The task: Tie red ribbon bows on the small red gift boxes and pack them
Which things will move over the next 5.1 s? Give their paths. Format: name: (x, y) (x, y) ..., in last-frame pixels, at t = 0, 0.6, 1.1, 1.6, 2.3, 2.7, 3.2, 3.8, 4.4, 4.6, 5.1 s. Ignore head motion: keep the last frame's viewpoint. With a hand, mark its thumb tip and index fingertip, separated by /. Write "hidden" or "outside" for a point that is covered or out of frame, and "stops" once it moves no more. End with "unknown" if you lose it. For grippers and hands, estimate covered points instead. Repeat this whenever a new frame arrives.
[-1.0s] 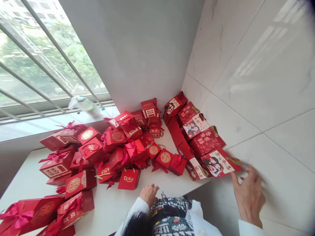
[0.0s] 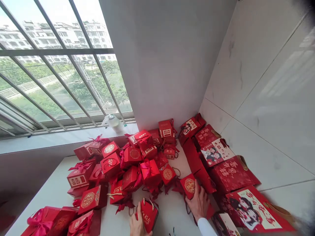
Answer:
red gift box with gold script and rope handle: (149, 215) (165, 202) (177, 172) (185, 144) stops
red gift box with round gold emblem: (190, 186) (184, 149) (185, 147) hidden hidden hidden hidden hidden hidden hidden hidden
small red gift box with dark ribbon: (205, 206) (187, 163) stops
small red gift bag with cartoon couple: (226, 225) (229, 222) (231, 221) (218, 203) (221, 212) stops
red hexagonal gift box with ribbon bow: (150, 172) (150, 172) (150, 172) (150, 172) (150, 172) (153, 173) (160, 167) (189, 186) stops
red hexagonal gift box with ribbon bow: (131, 178) (131, 178) (131, 178) (131, 178) (131, 178) (131, 178) (135, 178) (142, 182) (170, 161) (173, 146) (181, 129)
left hand: (145, 231)/(139, 203) (162, 217)/(155, 187) (179, 182)/(169, 160) (187, 153)/(179, 137) (180, 176)/(179, 168) (134, 235)/(131, 225) (134, 190)/(129, 172) (142, 191)/(140, 168) (169, 173)/(167, 147) (162, 171)/(157, 148) (160, 191)/(151, 172)
right hand: (191, 195)/(197, 179) (179, 153)/(189, 147) (234, 226)/(246, 224) (224, 203)/(228, 206) (215, 231)/(214, 233) (150, 183)/(158, 163) (160, 171)/(165, 156) (187, 191)/(196, 179) (170, 171)/(172, 151) (174, 152)/(176, 139) (176, 142)/(178, 135)

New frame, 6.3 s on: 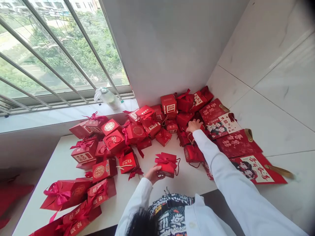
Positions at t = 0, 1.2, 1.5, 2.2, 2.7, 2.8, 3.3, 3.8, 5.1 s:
red gift box with ribbon bow and red cord handle: (167, 164) (174, 169) (177, 173) (175, 172) (178, 170) (181, 167) stops
red gift box with gold script and rope handle: (127, 162) (129, 163) (145, 169) (167, 121) (169, 123) (169, 123) (169, 123) (169, 123) hidden
red gift box with double-happiness label and bow: (101, 192) (101, 192) (101, 192) (101, 192) (101, 192) (101, 192) (98, 198) (159, 155) hidden
red gift box with double-happiness label and bow: (80, 218) (80, 218) (80, 218) (80, 218) (80, 218) (80, 218) (76, 224) (114, 200) (168, 124)
left hand: (162, 166)/(162, 163) (137, 166)/(118, 164) (148, 176)/(139, 164) (168, 143)/(165, 132) (107, 205)/(101, 197) (97, 210)/(91, 202) outside/(82, 209) (108, 209)/(113, 190) (168, 140)/(171, 120)
right hand: (186, 127)/(190, 123) (180, 177)/(173, 160) (183, 184)/(175, 163) (181, 181)/(176, 161) (176, 175)/(173, 157) (165, 179)/(161, 161) (105, 209)/(89, 198) (157, 161)/(159, 146) unknown

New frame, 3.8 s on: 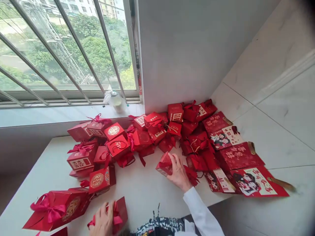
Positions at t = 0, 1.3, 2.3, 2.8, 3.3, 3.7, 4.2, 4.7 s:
red gift box with double-happiness label and bow: (167, 164) hidden (179, 152) stops
red gift box with double-happiness label and bow: (114, 215) (178, 131) (178, 124) stops
red gift box with round gold emblem and rope handle: (101, 179) (101, 179) (101, 179) (99, 186) (131, 187) (199, 142) (198, 122) (199, 127)
large red gift box with gold emblem and bow: (58, 208) (58, 208) (58, 208) (58, 215) (76, 213) (163, 173) (185, 152) (209, 103)
left hand: (108, 225)/(114, 202) (180, 148)/(183, 128) (177, 137)/(182, 132) (54, 231)/(31, 209) (84, 215)/(75, 196) (157, 182)/(164, 157) (183, 159)/(190, 137) (211, 112)/(213, 91)

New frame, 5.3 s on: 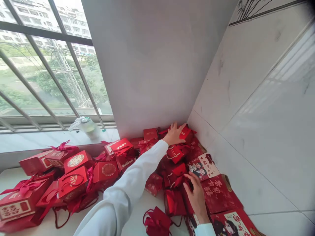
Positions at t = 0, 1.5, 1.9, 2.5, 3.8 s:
red gift box with ribbon bow and red cord handle: (157, 223) (157, 223) (157, 223) (157, 223) (147, 234)
tall red gift box with ribbon bow: hidden outside outside outside (78, 212)
small red gift box with gold emblem and bow: hidden outside outside (130, 195) (131, 196)
left hand: (184, 142)/(185, 125) outside outside outside outside
right hand: (187, 182)/(185, 175) outside outside/(87, 228) (128, 202)/(131, 187) outside/(153, 219)

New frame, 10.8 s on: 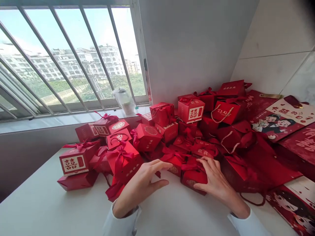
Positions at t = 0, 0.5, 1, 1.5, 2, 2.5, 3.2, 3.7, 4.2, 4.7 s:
red gift box with ribbon bow and red cord handle: (194, 176) (180, 189) (168, 194) (169, 193) (170, 195) (173, 197) (175, 201) (172, 205) (169, 196) (170, 197)
left hand: (169, 184)/(174, 170) (168, 191)/(164, 186) (152, 182)/(154, 187) (153, 180)/(155, 186) (158, 180)/(157, 181) (160, 201)/(164, 197) (156, 185)/(163, 184) (154, 188)/(162, 186) (158, 181)/(162, 181) (160, 179)/(165, 179)
right hand: (197, 182)/(196, 161) (179, 205)/(187, 170) (179, 200)/(179, 182) (183, 189)/(186, 199) (185, 194)/(190, 206) (186, 202)/(192, 212) (167, 211)/(190, 182) (180, 194)/(177, 193) (178, 207)/(176, 206) (173, 196)/(169, 191)

